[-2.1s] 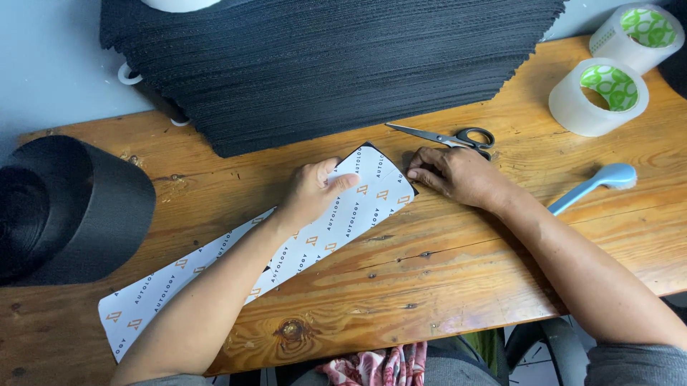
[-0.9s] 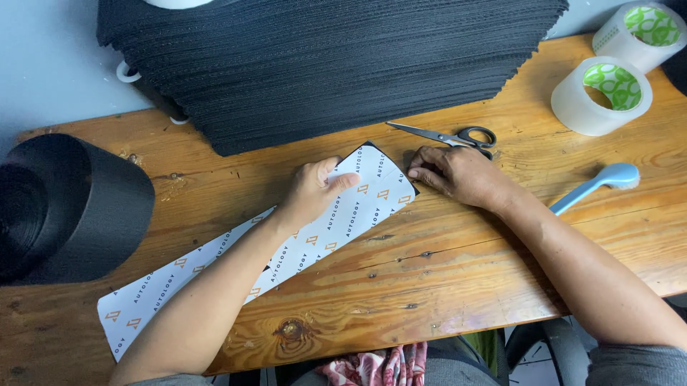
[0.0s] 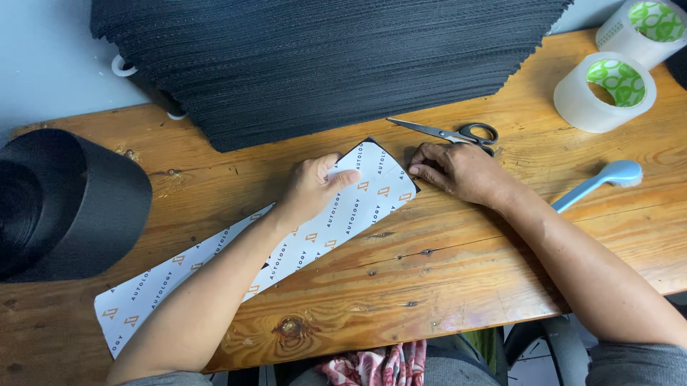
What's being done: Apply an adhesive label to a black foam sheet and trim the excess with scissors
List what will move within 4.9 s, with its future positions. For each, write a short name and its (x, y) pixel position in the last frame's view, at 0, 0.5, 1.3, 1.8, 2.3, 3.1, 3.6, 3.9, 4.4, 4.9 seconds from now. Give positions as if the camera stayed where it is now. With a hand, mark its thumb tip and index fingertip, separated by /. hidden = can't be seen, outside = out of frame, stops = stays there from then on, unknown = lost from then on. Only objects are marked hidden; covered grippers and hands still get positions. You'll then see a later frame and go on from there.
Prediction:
right hand: (413, 169)/(419, 166) (413, 169)/(418, 165) (412, 168)/(418, 165) (412, 168)/(417, 165) (402, 179)/(414, 193) (395, 186)/(412, 201) stops

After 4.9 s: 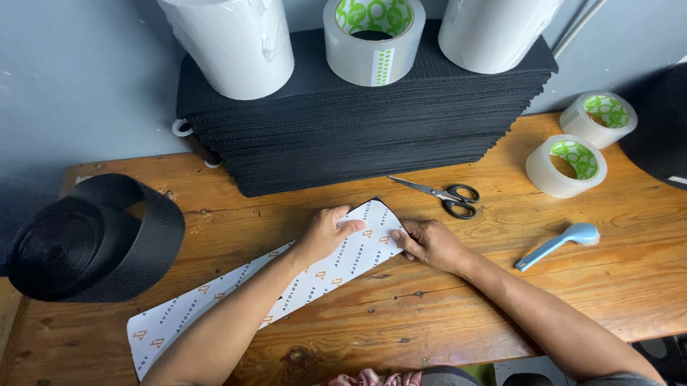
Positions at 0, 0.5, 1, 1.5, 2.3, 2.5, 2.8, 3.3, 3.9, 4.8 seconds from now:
right hand: (392, 235)/(407, 250) (392, 233)/(408, 250) (395, 236)/(408, 249) (395, 234)/(408, 251) (396, 232)/(409, 251) (396, 233)/(410, 251) (395, 232)/(409, 251) (395, 232)/(408, 250) (389, 212)/(392, 221) (387, 200)/(391, 214)

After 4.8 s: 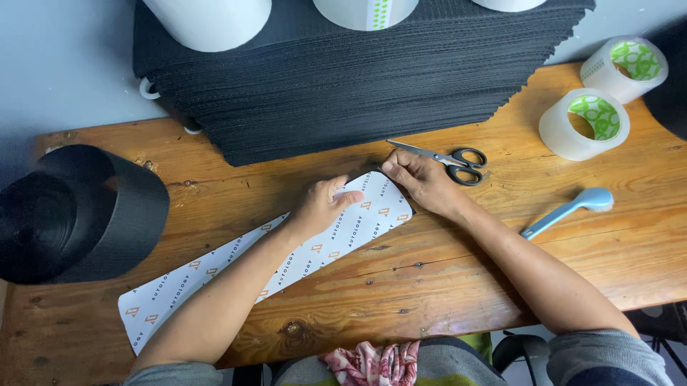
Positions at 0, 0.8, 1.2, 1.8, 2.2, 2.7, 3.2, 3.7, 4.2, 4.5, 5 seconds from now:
left hand: (361, 192)/(342, 201) (364, 190)/(344, 201) (360, 192)/(342, 203) (358, 192)/(338, 202) (361, 192)/(346, 200) (365, 173)/(361, 183) (365, 187)/(347, 196) (363, 191)/(335, 205) stops
right hand: (386, 168)/(391, 183) (389, 169)/(383, 180) (379, 195)/(386, 192) (377, 209)/(392, 219) (378, 209)/(393, 218) (377, 207)/(390, 218) (379, 207)/(388, 216) (378, 206)/(391, 220) (385, 204)/(395, 221) (386, 200)/(395, 221) (397, 187)/(395, 203)

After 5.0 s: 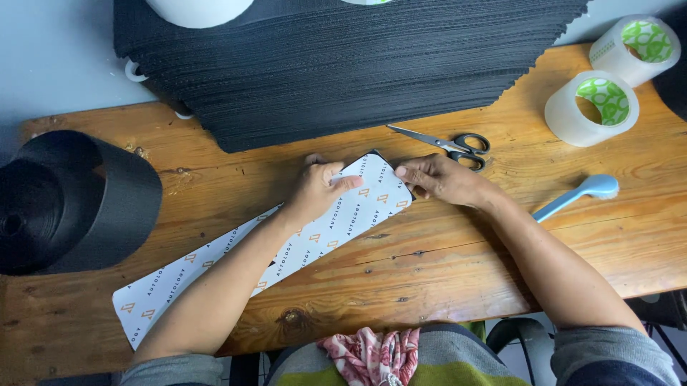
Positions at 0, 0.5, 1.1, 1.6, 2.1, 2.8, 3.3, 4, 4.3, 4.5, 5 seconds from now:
right hand: (398, 173)/(396, 190) (403, 175)/(393, 181) (391, 162)/(388, 169) (389, 160)/(388, 161) (396, 167)/(396, 164) (395, 157)/(394, 157) (402, 149)/(402, 149) (387, 157)/(392, 154) (402, 174)/(410, 174) (398, 197)/(412, 211) (394, 201)/(414, 213)

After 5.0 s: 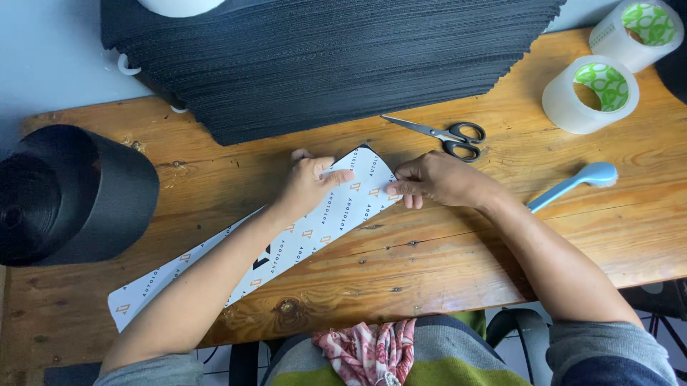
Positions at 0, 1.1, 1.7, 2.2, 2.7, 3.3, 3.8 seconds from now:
right hand: (386, 191)/(407, 203) (392, 191)/(397, 200) (396, 202)/(395, 208) stops

